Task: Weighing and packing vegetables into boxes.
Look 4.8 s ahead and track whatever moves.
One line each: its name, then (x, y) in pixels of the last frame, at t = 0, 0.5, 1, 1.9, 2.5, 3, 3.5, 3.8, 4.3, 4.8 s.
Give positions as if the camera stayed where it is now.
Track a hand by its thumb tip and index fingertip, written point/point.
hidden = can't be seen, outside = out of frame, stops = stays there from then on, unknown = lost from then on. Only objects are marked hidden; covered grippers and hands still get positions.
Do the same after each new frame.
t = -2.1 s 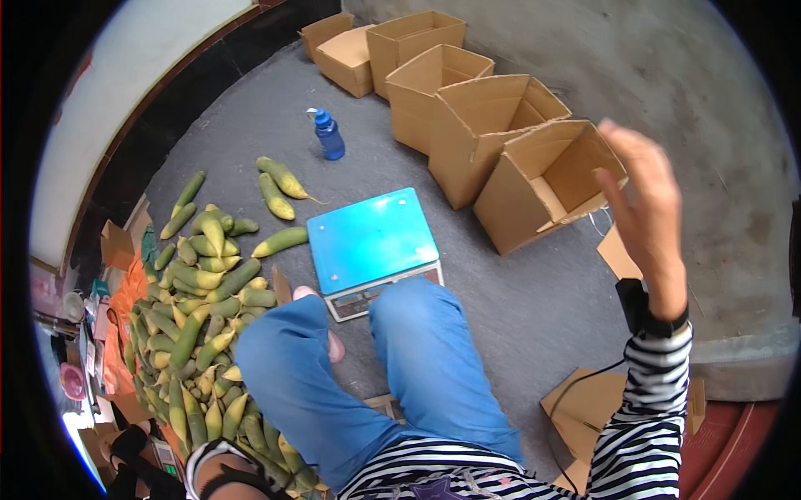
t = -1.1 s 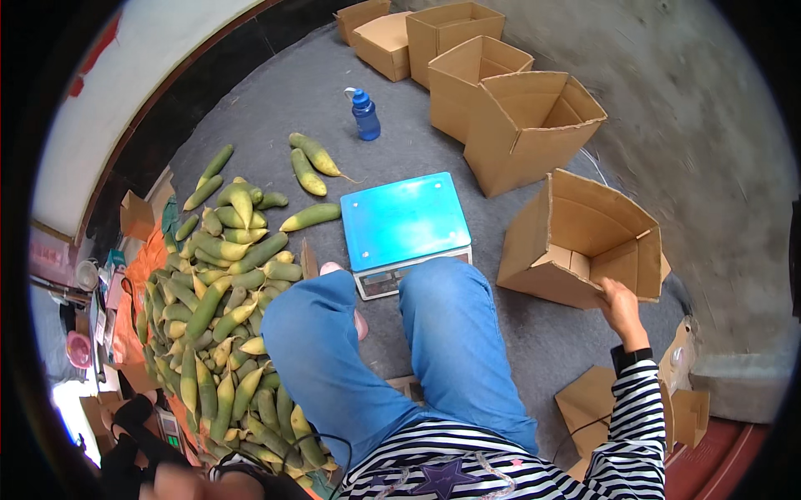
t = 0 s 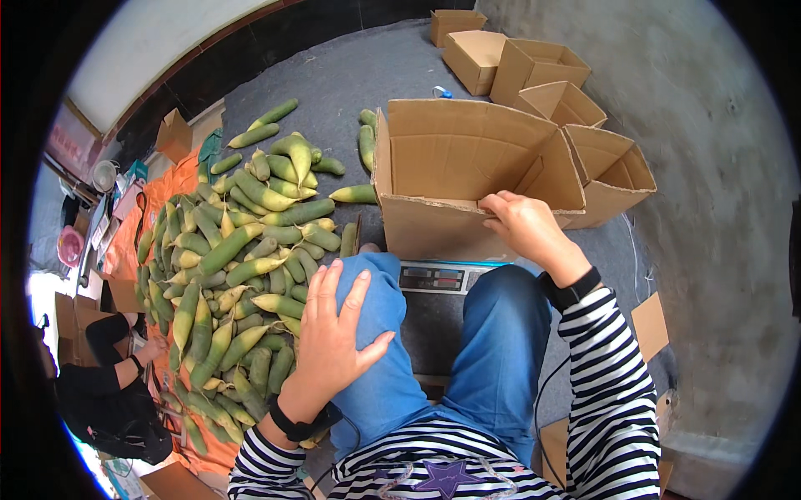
open cardboard box: (476, 181) (474, 183) (474, 183) (474, 183) (474, 183) (474, 183) (474, 183) (477, 188) (470, 197) (475, 200)
long thick green radish: (229, 249) (229, 249) (229, 249) (229, 249) (238, 249) (241, 256) (280, 215) (469, 168) (486, 209) (448, 236)
right hand: (488, 221)/(492, 210) outside outside (503, 235)/(514, 197) (501, 243)/(517, 213) (499, 243)/(509, 214) (492, 245)/(500, 223) (489, 255)/(493, 239) (487, 261)/(489, 258) (501, 251)/(502, 246)

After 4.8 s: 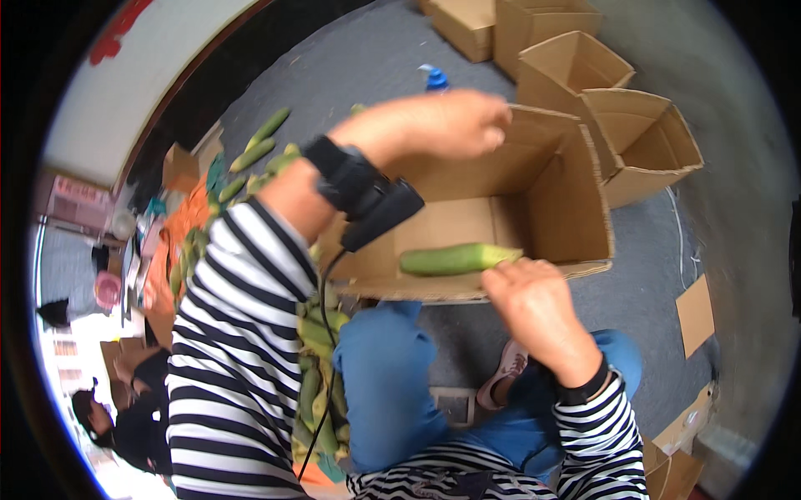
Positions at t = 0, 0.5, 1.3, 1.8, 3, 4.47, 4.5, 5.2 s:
open cardboard box: (476, 210) (475, 192) (471, 203) (476, 195) (474, 191) (479, 190) (479, 190) (473, 190)
green radish with yellow tip: (311, 331) (311, 331) (329, 336) (316, 345) (442, 266) stops
long curved green radish: (329, 356) (329, 356) (329, 356) (329, 356) (329, 356) (282, 301) (283, 294) (463, 214)
left hand: (487, 142)/(491, 124) (313, 330)/(304, 322) (306, 335)/(299, 322) (315, 365)/(297, 357) (273, 326)/(276, 322) (289, 361)/(273, 341) (287, 358)/(268, 334) (287, 239)/(292, 206)
right hand: (498, 295)/(498, 290) (488, 295)/(507, 271) (486, 282)/(521, 259) (481, 285)/(501, 268) (482, 278)/(496, 273) (483, 274)/(497, 272) (481, 275)/(497, 273) (486, 268)/(502, 270)

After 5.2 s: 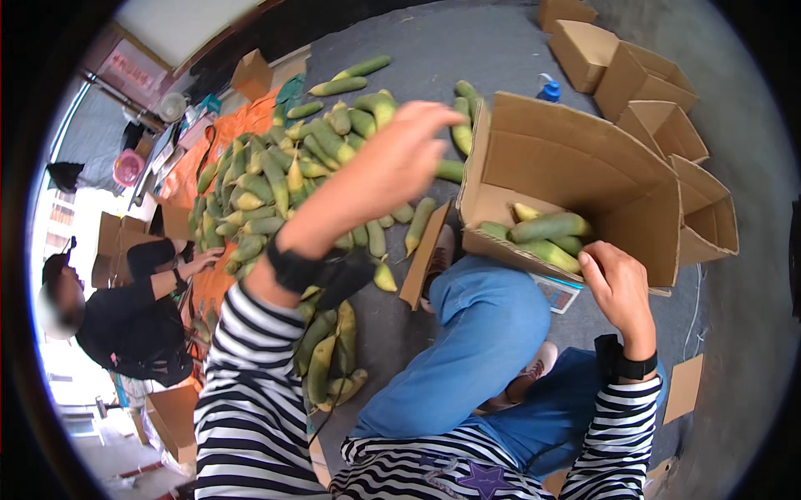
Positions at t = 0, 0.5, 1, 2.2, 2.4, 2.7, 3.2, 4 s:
open cardboard box: (569, 194) (555, 203) (552, 198) (582, 202) (584, 200) (580, 200) (564, 195) (566, 189)
plump green radish: hidden (284, 355) (284, 340) (569, 186) (537, 210) stops
left hand: (430, 153)/(450, 126) (344, 361)/(336, 356) (311, 329)/(301, 315) (575, 177)/(557, 136) (557, 169)/(551, 144) (378, 208)/(378, 193) (300, 345)/(293, 341) (318, 332)/(302, 312)
right hand: (587, 255)/(593, 263) (599, 247)/(600, 251) (605, 244)/(605, 248) (577, 254)/(585, 264) (576, 255)/(583, 265) (580, 252)/(586, 263) (593, 246)/(597, 255) (590, 248)/(594, 252)

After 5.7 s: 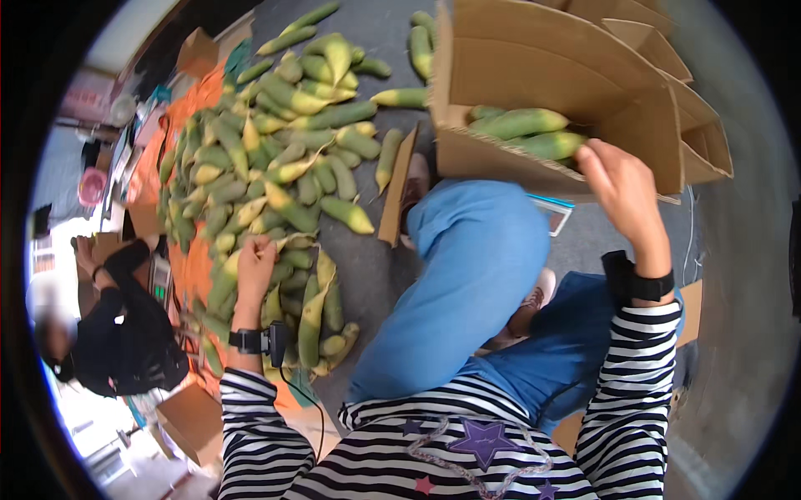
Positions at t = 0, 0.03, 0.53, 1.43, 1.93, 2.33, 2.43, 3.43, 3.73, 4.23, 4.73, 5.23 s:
large green and yellow radish with root: (310, 327) (310, 327) (317, 315) (509, 64) (521, 128) stops
left hand: (274, 237)/(271, 236) (275, 256)/(270, 256) (324, 341)/(304, 331) (454, 91)/(465, 25) (549, 81)/(565, 63) (385, 195)/(386, 184) (381, 236)/(382, 237) (412, 210)/(427, 217) (416, 209)/(431, 216) (369, 249)/(378, 253) (302, 257)/(301, 254) (312, 259)/(310, 255)
right hand: (583, 151)/(591, 163) (584, 150)/(591, 162) (588, 148)/(590, 157) (597, 135)/(596, 144) (638, 131)/(631, 143) (648, 136)/(639, 141) (648, 137)/(639, 145) (606, 125)/(605, 134) (602, 123)/(605, 142) (610, 126)/(613, 143) (588, 145)/(594, 153) (584, 149)/(590, 154)

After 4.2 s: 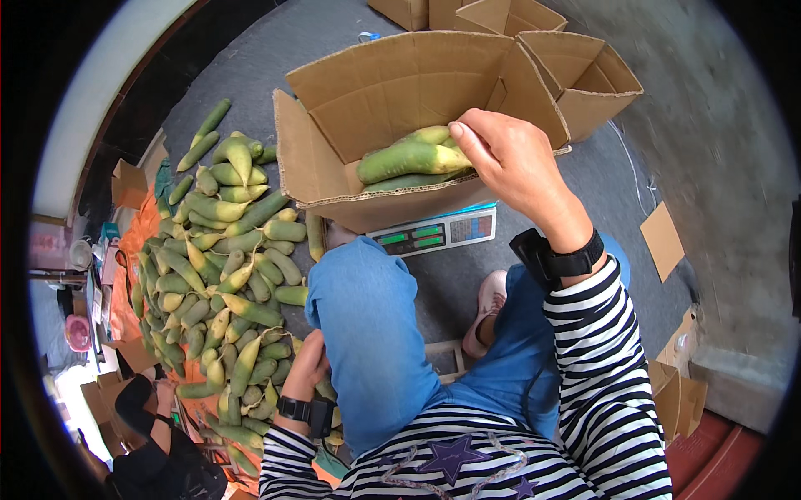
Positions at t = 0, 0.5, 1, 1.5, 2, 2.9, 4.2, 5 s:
tapered green and yellow radish: (252, 310) (252, 310) (252, 310) (252, 310) (252, 310) (262, 311) (410, 197) (410, 197)
green radish with long root: (245, 364) (245, 364) (245, 364) (245, 364) (245, 364) (245, 364) (245, 364) (260, 297)
left hand: (325, 323)/(336, 322) (276, 349)/(275, 346) (284, 349)/(283, 345) (291, 350)/(289, 348) (306, 369)/(301, 373) (271, 309)/(263, 307) (266, 331)/(250, 322) (262, 321)/(247, 313)
right hand: (455, 129)/(471, 142) (449, 156)/(464, 158) (443, 164)/(460, 161) (457, 137)/(463, 102) (456, 201)/(461, 159) (461, 218)/(464, 165) (472, 179)/(475, 169) (464, 181)/(472, 165)

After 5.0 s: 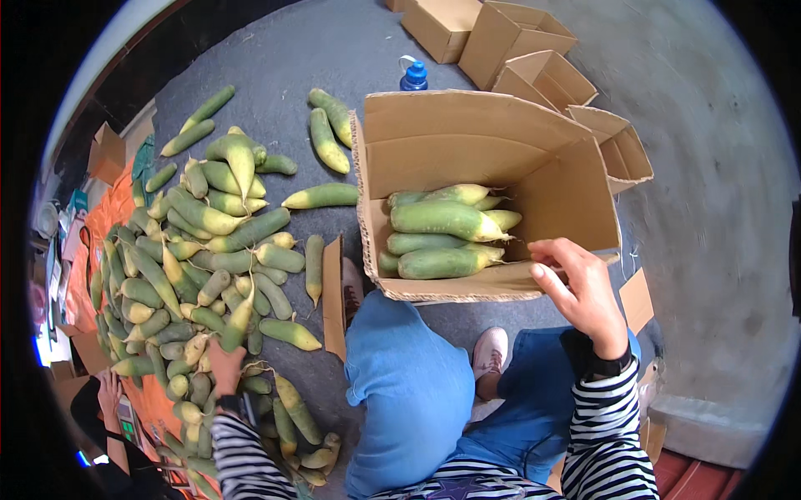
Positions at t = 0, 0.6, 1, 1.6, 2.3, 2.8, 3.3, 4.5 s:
green radish with long root: (238, 322) (361, 220) (452, 184) (452, 184) (452, 184) (452, 184) (452, 184) hidden
green radish with pale yellow end: (297, 407) (297, 407) (297, 407) (297, 407) (297, 407) (297, 407) (297, 408) (512, 243)
left hand: (240, 351)/(223, 339) (335, 302)/(314, 222) (437, 189)/(449, 139) (407, 401)/(388, 349) (400, 402)/(379, 353) (274, 366)/(260, 359) (303, 375)/(294, 375) (449, 253)/(453, 198)
right hand: (532, 269)/(537, 251) (516, 270)/(521, 265) (515, 277)/(522, 270) (550, 256)/(550, 242) (542, 268)/(546, 247) (542, 286)/(549, 257) (574, 266)/(571, 250) (576, 261)/(573, 248)

